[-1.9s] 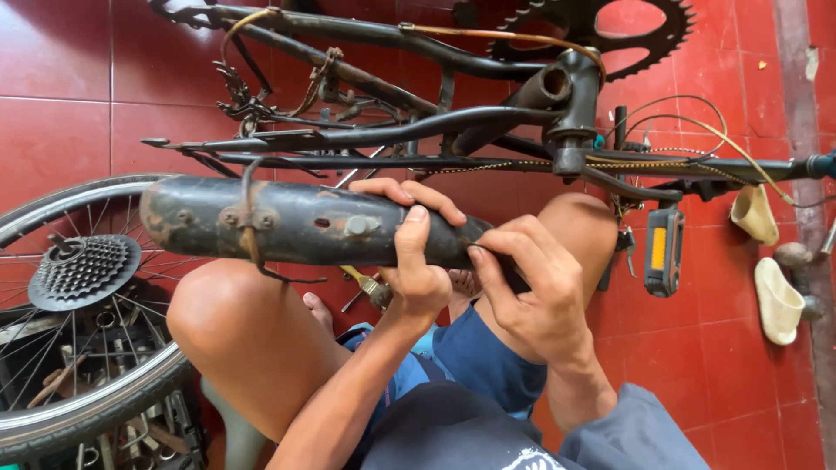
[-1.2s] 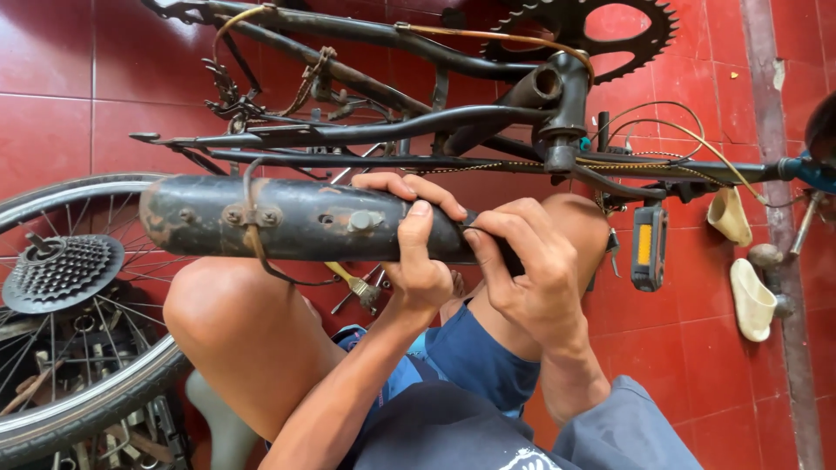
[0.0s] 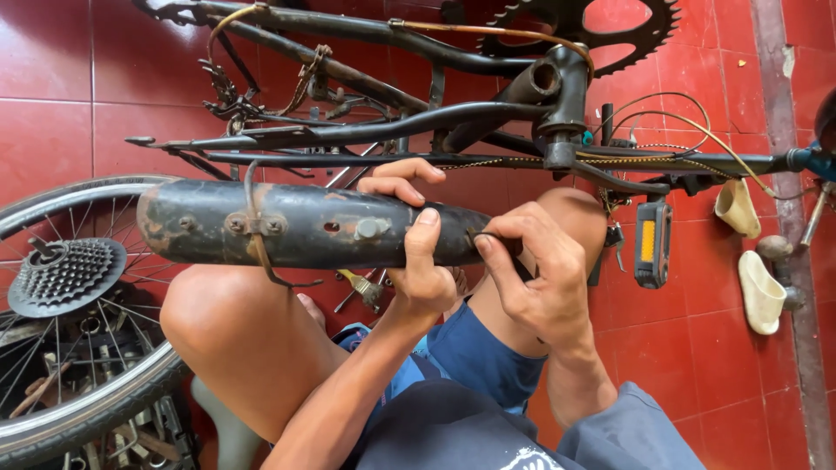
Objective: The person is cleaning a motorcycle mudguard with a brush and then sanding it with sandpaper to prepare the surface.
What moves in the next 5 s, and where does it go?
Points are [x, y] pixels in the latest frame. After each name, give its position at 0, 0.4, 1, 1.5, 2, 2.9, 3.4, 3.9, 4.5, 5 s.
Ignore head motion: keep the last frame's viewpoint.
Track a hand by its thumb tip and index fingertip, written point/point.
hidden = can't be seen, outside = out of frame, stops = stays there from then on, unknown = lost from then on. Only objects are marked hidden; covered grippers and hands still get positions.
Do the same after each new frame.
rusty black mudguard: [364, 230] [370, 230] [371, 233] [378, 232] [361, 226] [330, 229] [316, 233] [311, 232] [312, 247] [311, 239]
dark sandpaper piece: [512, 256] [515, 253] [510, 255] [515, 251] [513, 264] [479, 311] [516, 327] [541, 267] [468, 224] [470, 238]
left hand: [435, 209]/[417, 207] [441, 211]/[422, 210] [439, 212]/[418, 213] [447, 213]/[425, 213] [428, 202]/[410, 203] [395, 225]/[382, 198] [388, 226]/[373, 197] [382, 228]/[370, 201] [386, 238]/[371, 228] [382, 248]/[372, 219]
right hand: [483, 232]/[480, 236] [482, 228]/[479, 232] [475, 229]/[473, 233] [486, 226]/[484, 230] [479, 243]/[481, 245] [464, 311]/[454, 243] [494, 321]/[470, 278] [479, 288]/[499, 210] [430, 234]/[425, 239] [434, 285]/[433, 254]

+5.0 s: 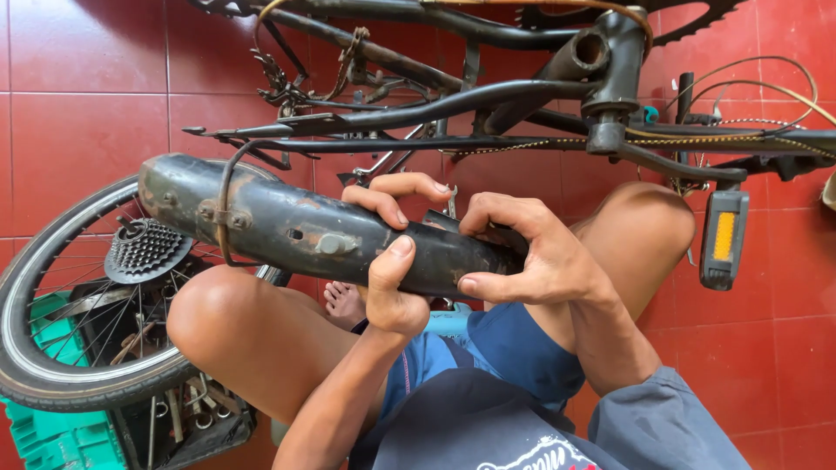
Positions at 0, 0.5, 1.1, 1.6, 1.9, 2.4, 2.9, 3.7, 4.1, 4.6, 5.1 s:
rusty black mudguard: [330, 240] [336, 239] [335, 237] [320, 231] [332, 221] [383, 235] [401, 236] [403, 234] [403, 229] [388, 221] [391, 216]
dark sandpaper piece: [504, 239] [504, 239] [505, 241] [541, 215] [611, 236] [603, 256] [578, 271] [573, 284] [596, 277] [578, 298] [580, 260]
left hand: [401, 252]/[394, 219] [406, 251]/[399, 219] [405, 248]/[395, 215] [390, 240]/[385, 208] [401, 213]/[391, 186] [452, 224]/[440, 197] [470, 221]/[452, 199] [468, 218]/[455, 197] [469, 214]/[453, 193] [458, 195]/[463, 196] [460, 190]/[466, 193]
right hand: [462, 288]/[464, 254] [458, 282]/[472, 260] [463, 284]/[468, 260] [488, 247]/[494, 176] [596, 252]/[564, 215] [545, 257]/[559, 246] [541, 266]/[559, 249] [529, 264]/[548, 261] [540, 250]/[570, 223] [565, 286]/[575, 257] [548, 252]/[548, 241]

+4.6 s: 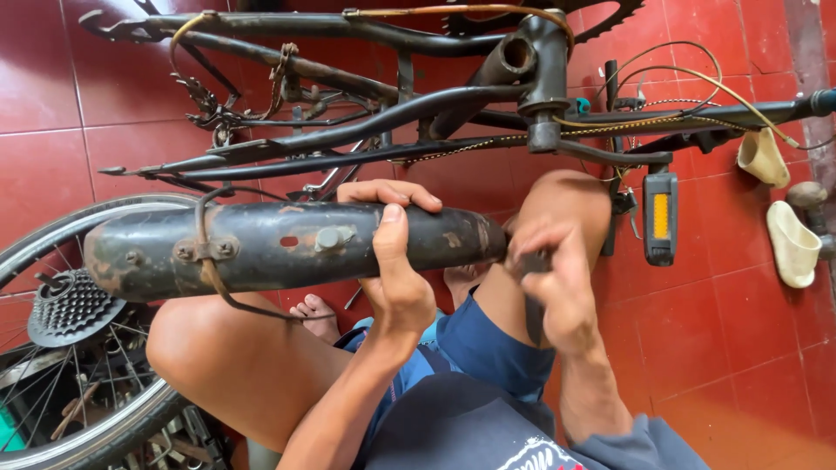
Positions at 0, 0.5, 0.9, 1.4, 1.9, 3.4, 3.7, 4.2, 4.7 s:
rusty black mudguard: [328, 242] [331, 236] [334, 239] [342, 256] [335, 253] [303, 253] [305, 255] [332, 263] [341, 276]
dark sandpaper piece: [533, 285] [525, 249] [503, 258] [502, 259] [501, 257] [508, 242] [509, 245] [498, 254] [498, 268]
left hand: [394, 206]/[401, 206] [396, 200]/[404, 202] [393, 201]/[409, 215] [399, 210]/[408, 222] [391, 208]/[394, 220] [364, 209]/[372, 217] [368, 210]/[375, 218] [392, 218]/[395, 226] [401, 234]/[402, 239]
right hand: [519, 274]/[524, 246] [496, 246]/[494, 235] [466, 239]/[461, 233] [467, 235]/[462, 232] [463, 234]/[457, 230] [471, 228]/[460, 219] [469, 242]/[470, 236] [457, 240]/[460, 243] [459, 243]/[457, 245]

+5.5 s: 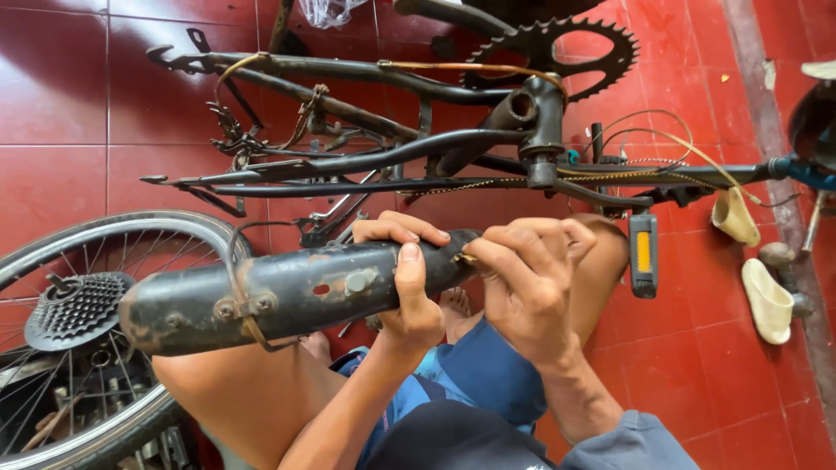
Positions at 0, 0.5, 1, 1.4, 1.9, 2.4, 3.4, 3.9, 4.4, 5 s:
dark sandpaper piece: [475, 265] [470, 266] [492, 294] [492, 290] [489, 285] [485, 272] [482, 287] [482, 286] [480, 289] [495, 265]
right hand: [471, 240]/[466, 253] [463, 244]/[458, 253] [458, 270]/[460, 277] [457, 258]/[453, 266] [448, 259]/[452, 264] [447, 243]/[451, 249] [450, 261]/[454, 268] [449, 261]/[454, 263] [448, 265]/[452, 270] [461, 246]/[463, 252]

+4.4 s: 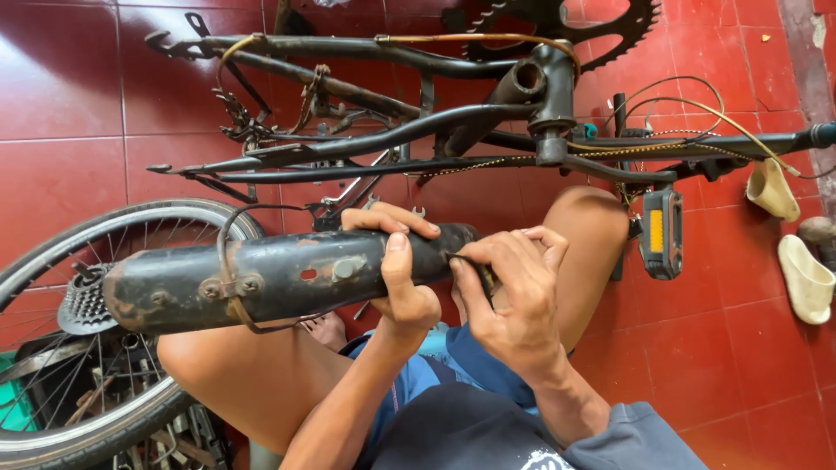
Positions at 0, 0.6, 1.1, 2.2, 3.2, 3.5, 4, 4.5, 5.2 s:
rusty black mudguard: [342, 268] [341, 270] [328, 269] [345, 261] [324, 273] [323, 270] [328, 277] [325, 285] [308, 274]
dark sandpaper piece: [483, 278] [500, 253] [489, 272] [461, 269] [529, 294] [480, 287] [481, 287] [482, 319] [473, 292]
left hand: [401, 236]/[399, 242] [400, 239]/[403, 246] [396, 241]/[400, 247] [406, 234]/[409, 243] [386, 252]/[394, 253] [388, 248]/[393, 248] [385, 245]/[390, 248] [387, 258]/[392, 255] [366, 251]/[370, 253]
right hand: [450, 253]/[453, 258] [464, 233]/[466, 239] [455, 255]/[458, 260] [455, 253]/[452, 262] [502, 252]/[500, 255] [447, 271]/[452, 276] [446, 271]/[452, 272] [454, 258]/[457, 258] [440, 276]/[437, 284]

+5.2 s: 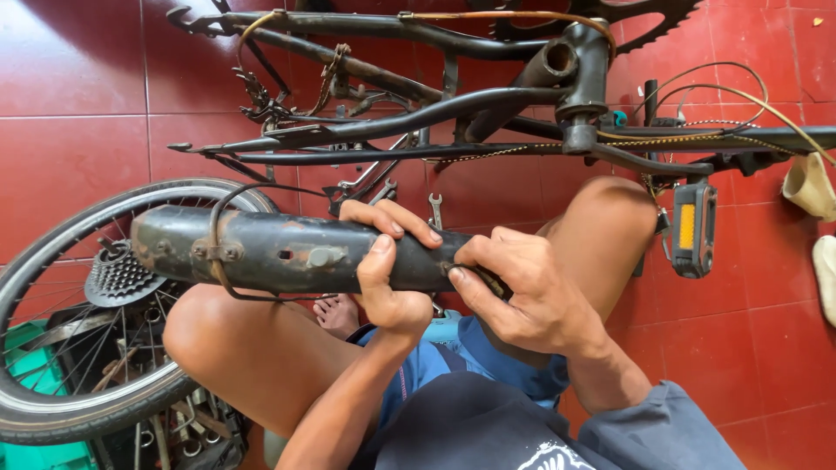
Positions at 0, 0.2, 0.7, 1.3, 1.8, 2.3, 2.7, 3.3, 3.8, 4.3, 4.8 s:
rusty black mudguard: [320, 256] [328, 254] [336, 256] [324, 247] [301, 261] [301, 263] [305, 259] [318, 250] [307, 244] [311, 243] [321, 256]
dark sandpaper piece: [491, 283] [487, 273] [487, 271] [485, 280] [474, 365] [478, 376] [488, 371] [490, 253] [492, 248] [489, 247] [481, 247]
left hand: [381, 235]/[386, 237] [390, 235]/[396, 235] [398, 234]/[403, 237] [387, 230]/[390, 232] [369, 251]/[380, 234] [368, 254]/[377, 233] [373, 255]/[382, 231] [386, 250]/[395, 238] [376, 246]/[383, 231] [378, 243]/[385, 228] [388, 243]/[397, 244]
right hand: [457, 265]/[453, 272] [455, 256]/[452, 268] [457, 263]/[450, 269] [449, 267]/[449, 274] [458, 343]/[463, 341] [480, 346]/[478, 340] [500, 339]/[490, 339] [435, 286]/[444, 243] [458, 273]/[437, 240] [453, 287]/[438, 246] [441, 286]/[449, 263]

